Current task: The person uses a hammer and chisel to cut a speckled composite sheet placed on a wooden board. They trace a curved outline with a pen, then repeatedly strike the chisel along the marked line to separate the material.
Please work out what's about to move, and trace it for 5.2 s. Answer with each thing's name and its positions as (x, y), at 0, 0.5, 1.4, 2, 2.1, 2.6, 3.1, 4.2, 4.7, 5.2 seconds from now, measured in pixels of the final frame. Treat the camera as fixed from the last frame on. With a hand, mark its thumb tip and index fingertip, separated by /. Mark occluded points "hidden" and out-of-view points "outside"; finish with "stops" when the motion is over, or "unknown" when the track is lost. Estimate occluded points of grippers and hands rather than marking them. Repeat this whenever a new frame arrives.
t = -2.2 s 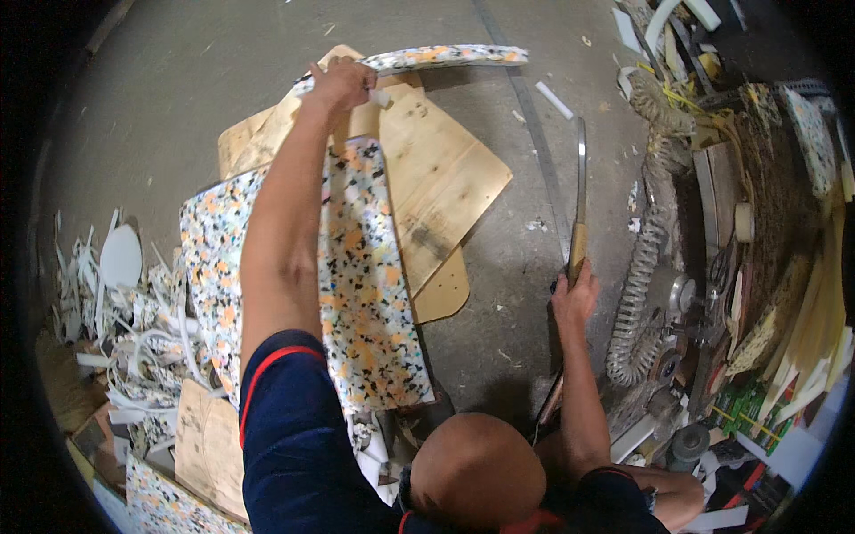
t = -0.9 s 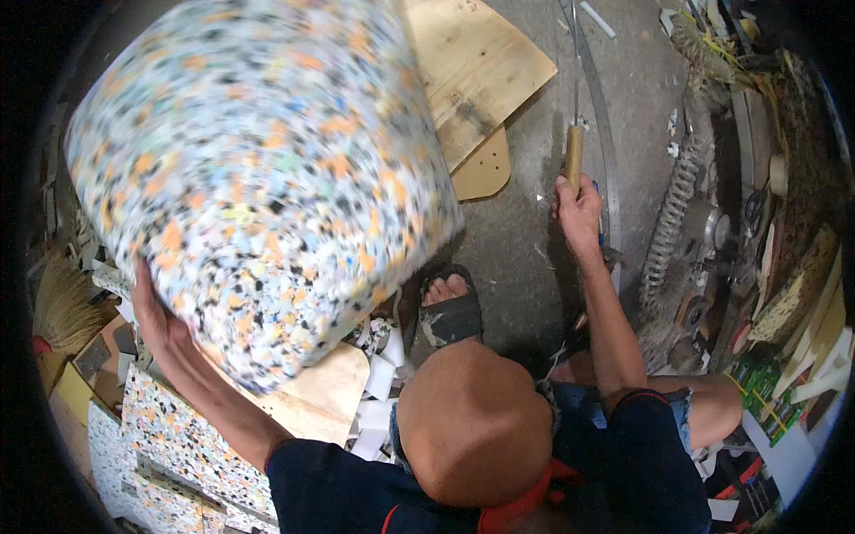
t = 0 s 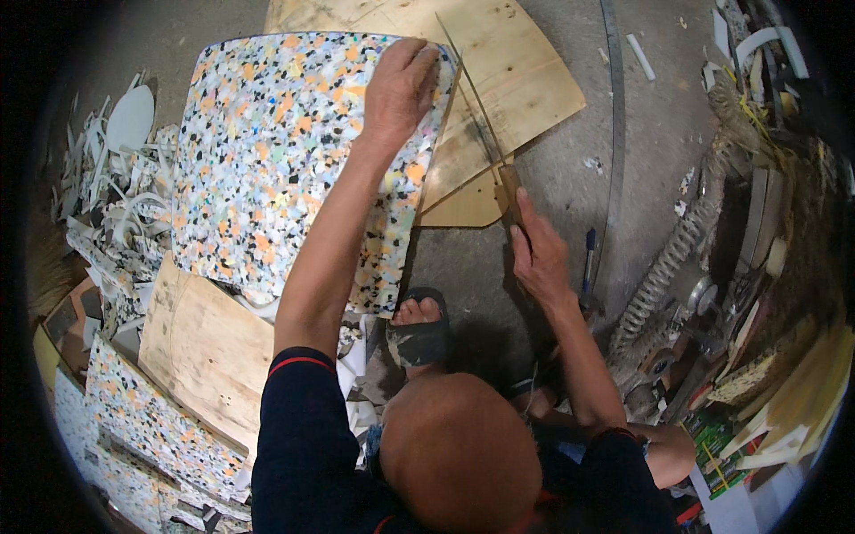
long knife with wooden handle: (505, 166) (505, 171) (478, 127) (488, 152) (492, 160) (509, 209) (545, 211) (515, 191) (516, 193) (527, 227)
small foam corner offcut: hidden hidden hidden hidden hidden (457, 64) (575, 57) stops
left hand: (430, 72)/(433, 56) (433, 71)/(441, 55) (432, 73)/(438, 58) (432, 71)/(436, 58) (432, 71)/(437, 57) (430, 73)/(434, 55) (443, 103)/(440, 85) (440, 120)/(455, 107) stops
right hand: (516, 232)/(523, 190) (521, 236)/(524, 194) (497, 196)/(498, 152) (505, 212)/(506, 169) (506, 216)/(507, 172) (519, 264)/(523, 227) (552, 265)/(569, 226) (542, 247)/(544, 208) (539, 244)/(544, 203) (544, 266)/(550, 230)

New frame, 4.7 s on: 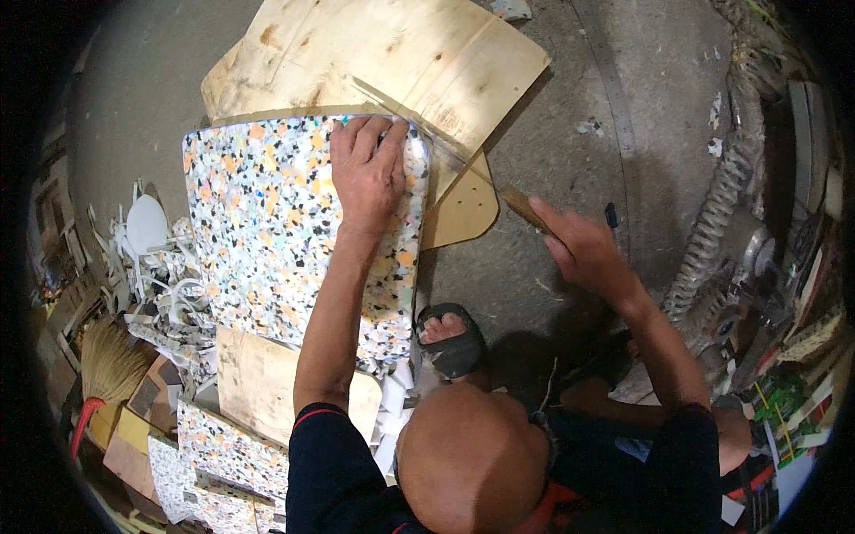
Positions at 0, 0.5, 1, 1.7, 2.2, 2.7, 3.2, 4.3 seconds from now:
speckled foam sheet: (305, 238) (305, 238) (301, 243) (295, 223) (298, 218) (300, 217) (298, 218) (312, 197)
long knife with wooden handle: (504, 191) (534, 220) (547, 200) (469, 231) (452, 191) (437, 164) (434, 157) (601, 146)
left hand: (396, 140)/(403, 122) (396, 139)/(401, 121) (430, 181)/(407, 148) (384, 108)/(383, 99) (384, 112)/(385, 100) (383, 114)/(386, 99) (384, 113)/(386, 100) (219, 219)/(192, 246)
right hand: (548, 239)/(536, 197) (565, 256)/(558, 218) (559, 265)/(570, 222) (488, 297)/(491, 255) (476, 264)/(477, 215) (471, 244)/(469, 193) (470, 237)/(468, 187) (588, 224)/(618, 181)

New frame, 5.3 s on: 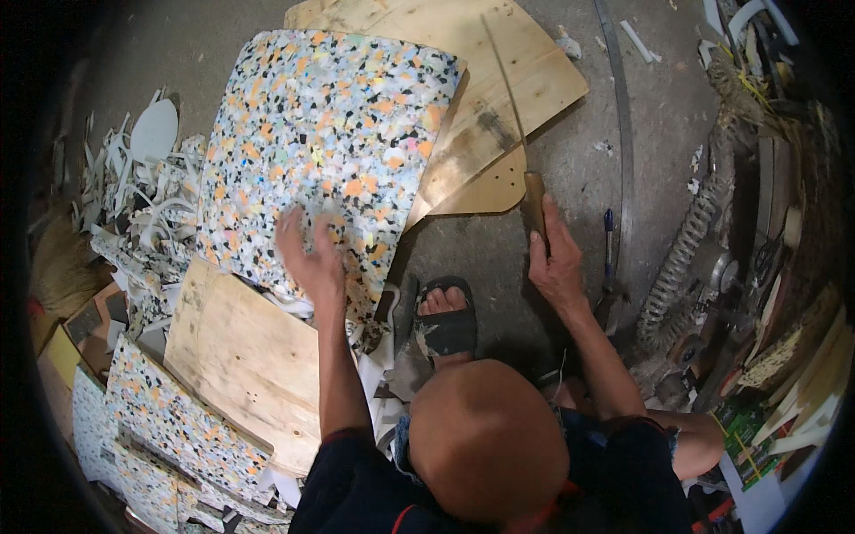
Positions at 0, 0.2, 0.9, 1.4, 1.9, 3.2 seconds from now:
long knife with wooden handle: (532, 174) (511, 170) (498, 175) (489, 145) (489, 153) (527, 169)
left hand: (321, 222)/(297, 210) (416, 95)/(419, 78) (437, 76)/(445, 63) (435, 80)/(446, 66) (433, 80)/(444, 65) (435, 81)/(438, 65)
right hand: (538, 234)/(550, 194) (523, 238)/(529, 193) (511, 239)/(516, 197) (502, 207)/(506, 159) (502, 213)/(507, 167) (554, 223)/(553, 178)

